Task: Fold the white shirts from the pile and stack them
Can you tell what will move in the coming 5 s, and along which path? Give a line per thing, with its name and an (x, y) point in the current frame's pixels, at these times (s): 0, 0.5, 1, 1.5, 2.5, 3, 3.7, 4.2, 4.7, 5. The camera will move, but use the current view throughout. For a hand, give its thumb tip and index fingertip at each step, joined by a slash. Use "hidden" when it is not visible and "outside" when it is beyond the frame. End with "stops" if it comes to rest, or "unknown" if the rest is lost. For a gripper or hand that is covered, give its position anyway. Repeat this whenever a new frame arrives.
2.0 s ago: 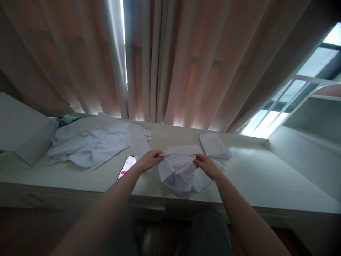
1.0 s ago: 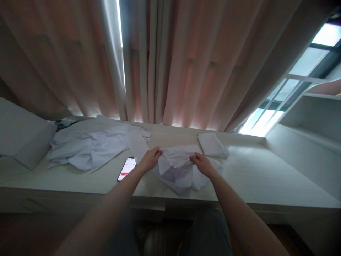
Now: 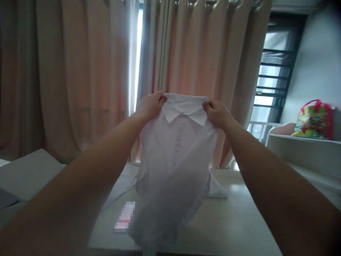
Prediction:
white collared long-sleeve shirt: (174, 169) (180, 192) (179, 190) (173, 192) (174, 214) (174, 217) (173, 222) stops
left hand: (166, 98)/(164, 99) (169, 118)/(167, 123) (167, 133)/(168, 136) (164, 148)/(163, 151) (166, 173)/(166, 175) (167, 175)/(166, 172) (169, 190)/(166, 184) (167, 188)/(165, 183) (167, 206)/(164, 198) unknown
right hand: (203, 103)/(201, 107) (203, 124)/(201, 130) (198, 135)/(195, 137) (187, 151)/(184, 152) (182, 176)/(182, 177) (180, 177)/(182, 174) unknown

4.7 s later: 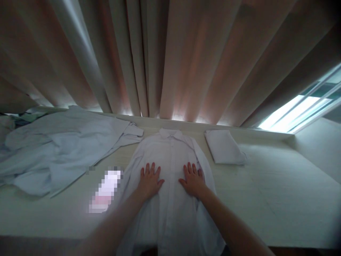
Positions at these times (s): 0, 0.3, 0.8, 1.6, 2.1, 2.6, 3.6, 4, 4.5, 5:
white collared long-sleeve shirt: (171, 181) (171, 181) (171, 181) (171, 181) (171, 181) (173, 178) (170, 192) (170, 192) (169, 193) (168, 194)
right hand: (182, 179)/(186, 166) (185, 178)/(186, 166) (176, 189)/(178, 174) (184, 204)/(185, 187) (192, 209)/(192, 192) (215, 210)/(214, 195) unknown

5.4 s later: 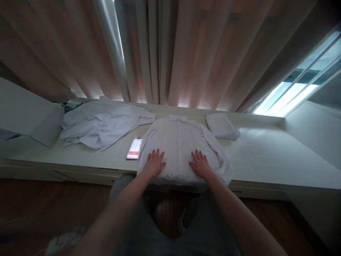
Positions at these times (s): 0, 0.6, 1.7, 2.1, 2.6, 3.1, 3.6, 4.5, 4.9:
left hand: (165, 163)/(163, 153) (169, 159)/(166, 151) stops
right hand: (190, 162)/(192, 153) (193, 160)/(195, 152) (247, 133)/(250, 131) (230, 151)/(234, 145) (227, 146)/(227, 146) (278, 154)/(277, 153) (269, 119)/(269, 117) (163, 158)/(161, 151) (198, 145)/(197, 143)

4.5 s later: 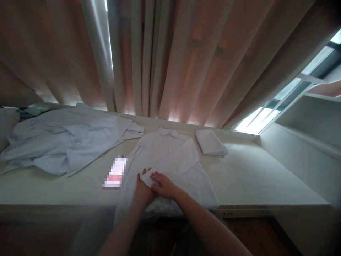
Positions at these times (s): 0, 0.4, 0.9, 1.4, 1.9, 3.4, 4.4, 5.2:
white collared long-sleeve shirt: (166, 169) (168, 169) (170, 166) (172, 166) (172, 166) (175, 166) (173, 166) (168, 163)
left hand: (158, 187)/(158, 172) (143, 174)/(145, 175) (164, 178)/(165, 169) (165, 180)/(165, 170) (166, 178)/(166, 168) (122, 194)/(120, 195) (96, 155)/(93, 147) (67, 166)/(61, 165)
right hand: (153, 186)/(151, 176) (192, 167)/(190, 163) (200, 163)/(201, 163) (207, 162)/(207, 162) (189, 159)/(191, 153) (171, 180)/(171, 170) stops

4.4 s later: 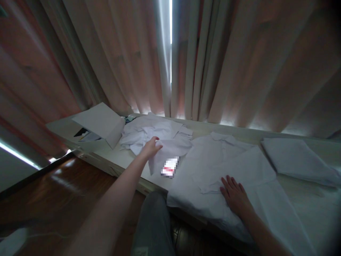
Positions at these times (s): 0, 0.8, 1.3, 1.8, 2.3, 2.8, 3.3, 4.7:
white collared long-sleeve shirt: (226, 172) (220, 169) (221, 167) (221, 165) (227, 161) (230, 179) (228, 180) (216, 171)
left hand: (160, 146)/(159, 141) (145, 151)/(142, 150) (139, 148)/(138, 146) (141, 112)/(142, 109) (170, 96)/(169, 92) (255, 164)/(255, 158) (211, 170)/(212, 166) (194, 149)/(193, 150)
right hand: (223, 190)/(223, 179) (223, 191)/(223, 180) (222, 191)/(223, 180) (221, 189)/(222, 179) (221, 187)/(221, 177) (278, 187)/(253, 177) (272, 192)/(266, 189) (197, 138)/(197, 139)

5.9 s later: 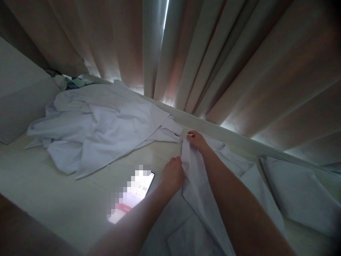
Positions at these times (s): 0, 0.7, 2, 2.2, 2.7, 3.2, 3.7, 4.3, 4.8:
white collared long-sleeve shirt: (209, 212) (208, 211) (212, 212) (212, 212) (219, 220) (219, 228) (213, 224) (216, 220) (224, 231)
left hand: (180, 164)/(181, 165) (175, 166)/(177, 164) (192, 178)/(186, 160) (192, 177)/(185, 162) (192, 179)/(185, 165) (191, 190)/(187, 173) (186, 200)/(187, 182) (184, 195)/(175, 178) (206, 223)/(201, 196)
right hand: (188, 136)/(188, 134) (194, 134)/(191, 135) (190, 142)/(191, 144) (193, 144)/(195, 143) (200, 166)/(203, 169) (224, 185)/(223, 179) (243, 211)/(242, 208) (271, 249)/(270, 247) outside/(250, 234)

